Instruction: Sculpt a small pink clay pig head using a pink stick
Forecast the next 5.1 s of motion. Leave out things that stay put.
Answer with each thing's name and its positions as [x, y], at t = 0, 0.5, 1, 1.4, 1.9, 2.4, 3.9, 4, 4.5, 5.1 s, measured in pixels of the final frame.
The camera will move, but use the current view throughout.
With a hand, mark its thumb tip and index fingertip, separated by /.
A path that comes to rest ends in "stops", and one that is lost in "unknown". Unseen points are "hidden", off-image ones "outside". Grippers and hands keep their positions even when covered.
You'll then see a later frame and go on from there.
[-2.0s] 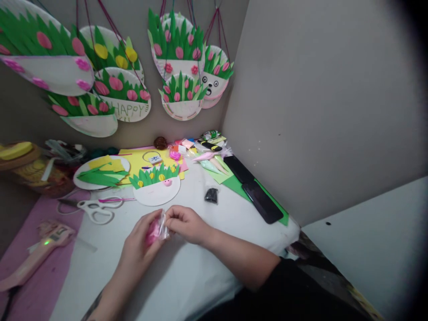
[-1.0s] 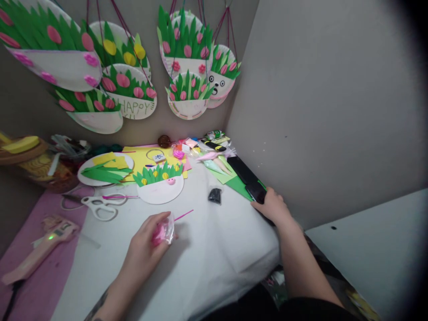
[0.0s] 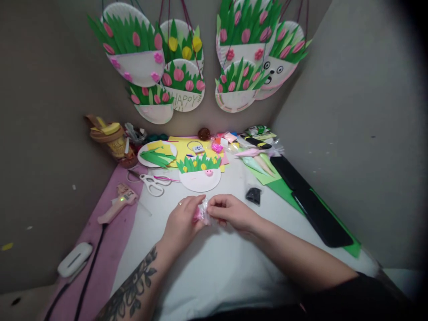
small plastic bag of pink clay: [202, 212] [205, 214] [207, 211] [212, 205] [209, 205] [209, 204] [204, 200] [203, 199] [209, 203] [206, 200]
left hand: [205, 216]/[205, 198] [206, 219]/[206, 200] [213, 222]/[209, 197] [213, 216]/[213, 201] [211, 211]/[212, 205] [207, 209]/[211, 208] [204, 210]/[208, 209] [204, 210]/[208, 210] [203, 211]/[205, 218] [207, 209]/[206, 221]
right hand: [205, 212]/[208, 216] [210, 210]/[211, 216] [207, 209]/[212, 212] [212, 204]/[217, 211] [209, 205]/[210, 211] [209, 212]/[209, 219] [212, 209]/[211, 212] [211, 209]/[209, 210] [215, 210]/[218, 219] [210, 213]/[207, 217]

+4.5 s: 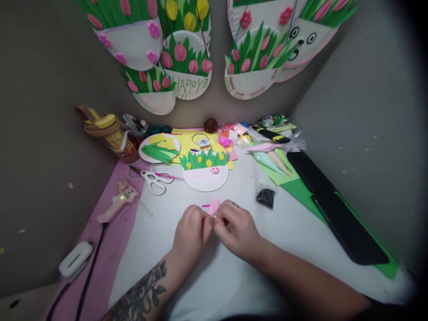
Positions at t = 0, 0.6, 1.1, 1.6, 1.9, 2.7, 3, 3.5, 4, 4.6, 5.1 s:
small plastic bag of pink clay: [213, 209] [210, 204] [209, 209] [207, 215] [208, 211] [206, 214] [206, 215] [213, 212] [208, 211] [202, 211] [211, 221]
left hand: [207, 217]/[208, 226] [211, 215]/[210, 228] [211, 217]/[203, 229] [215, 221]/[203, 233] [210, 216]/[206, 228] [213, 224]/[211, 204] [213, 221]/[211, 205] [210, 213]/[217, 202] [206, 211]/[211, 202] [194, 199]/[204, 211] [207, 213]/[209, 223]
right hand: [220, 218]/[223, 229] [215, 220]/[210, 224] [209, 227]/[208, 228] [216, 223]/[219, 233] [220, 219]/[217, 223] [224, 207]/[223, 206] [221, 212]/[223, 218] [221, 209]/[222, 216] [221, 208]/[224, 217] [221, 216]/[216, 211] [216, 212]/[218, 215]

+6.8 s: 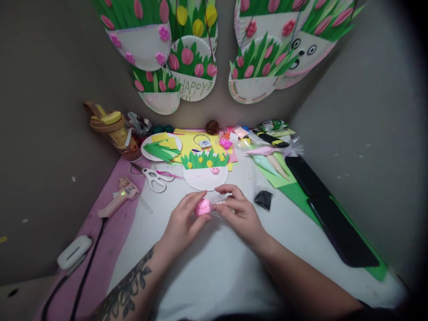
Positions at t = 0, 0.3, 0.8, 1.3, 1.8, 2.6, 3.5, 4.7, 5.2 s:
small plastic bag of pink clay: [206, 207] [206, 205] [191, 199] [178, 190] [189, 185] [190, 193] [214, 212] stops
thin pink sculpting stick: hidden hidden [216, 200] [222, 197] [243, 183] [238, 186] [223, 176] [218, 178] [218, 178]
left hand: [207, 213]/[208, 195] [205, 211]/[206, 203] [193, 201]/[193, 193] [185, 191]/[178, 187] [194, 183]/[195, 185] [194, 193]/[193, 193] [209, 217]/[210, 212] stops
right hand: [218, 206]/[213, 210] [222, 207]/[214, 206] [225, 200]/[220, 197] [227, 197]/[225, 200] [240, 184]/[241, 188] [235, 184]/[231, 188] [218, 176]/[216, 177] [217, 179]/[211, 179] [217, 179]/[211, 180]

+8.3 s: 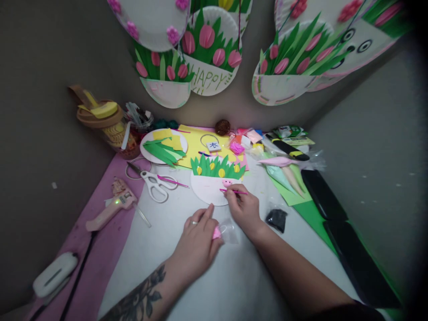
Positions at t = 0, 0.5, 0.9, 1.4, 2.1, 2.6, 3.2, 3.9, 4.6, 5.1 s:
small plastic bag of pink clay: [223, 232] [222, 232] [222, 233] [222, 232] [206, 219] [219, 232] [222, 237] stops
thin pink sculpting stick: [233, 192] [232, 191] [231, 192] [232, 192] [276, 227] [255, 237] [241, 226] [251, 229] [242, 229] [236, 223]
left hand: [217, 239]/[217, 231] [217, 239]/[218, 231] [217, 239]/[217, 230] [217, 239]/[217, 231] [207, 223]/[207, 210] [217, 234]/[220, 219] [219, 238]/[225, 224] [219, 236]/[222, 224] [218, 236]/[226, 229] [217, 235]/[223, 229]
right hand: [230, 191]/[226, 193] [228, 191]/[224, 194] [229, 191]/[225, 196] [229, 191]/[224, 195] [268, 225]/[264, 225] [244, 236]/[239, 238] [241, 224]/[238, 225] [247, 227]/[243, 227] [242, 226]/[240, 227] [239, 220]/[242, 221]

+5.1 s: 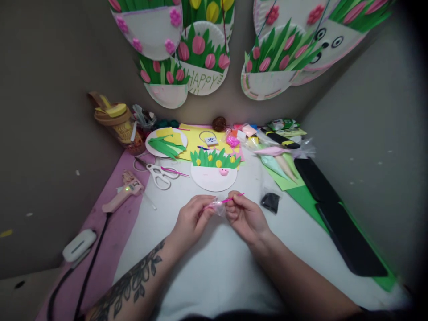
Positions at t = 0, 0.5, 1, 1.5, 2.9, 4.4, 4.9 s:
small plastic bag of pink clay: [216, 207] [216, 205] [209, 201] [188, 196] stops
thin pink sculpting stick: [229, 200] [240, 194] [248, 190] [236, 197] [240, 201] [236, 204] [234, 206]
left hand: [212, 208]/[217, 205] [213, 207]/[217, 203] [209, 200]/[213, 199] [214, 213]/[214, 196] [209, 208]/[205, 193] [206, 202]/[208, 198] [214, 205]/[212, 210]
right hand: [231, 196]/[234, 198] [242, 192]/[242, 194] [251, 186]/[249, 189] [238, 193]/[233, 196] [238, 201]/[234, 200] [232, 203]/[228, 203] [229, 205]/[225, 205]

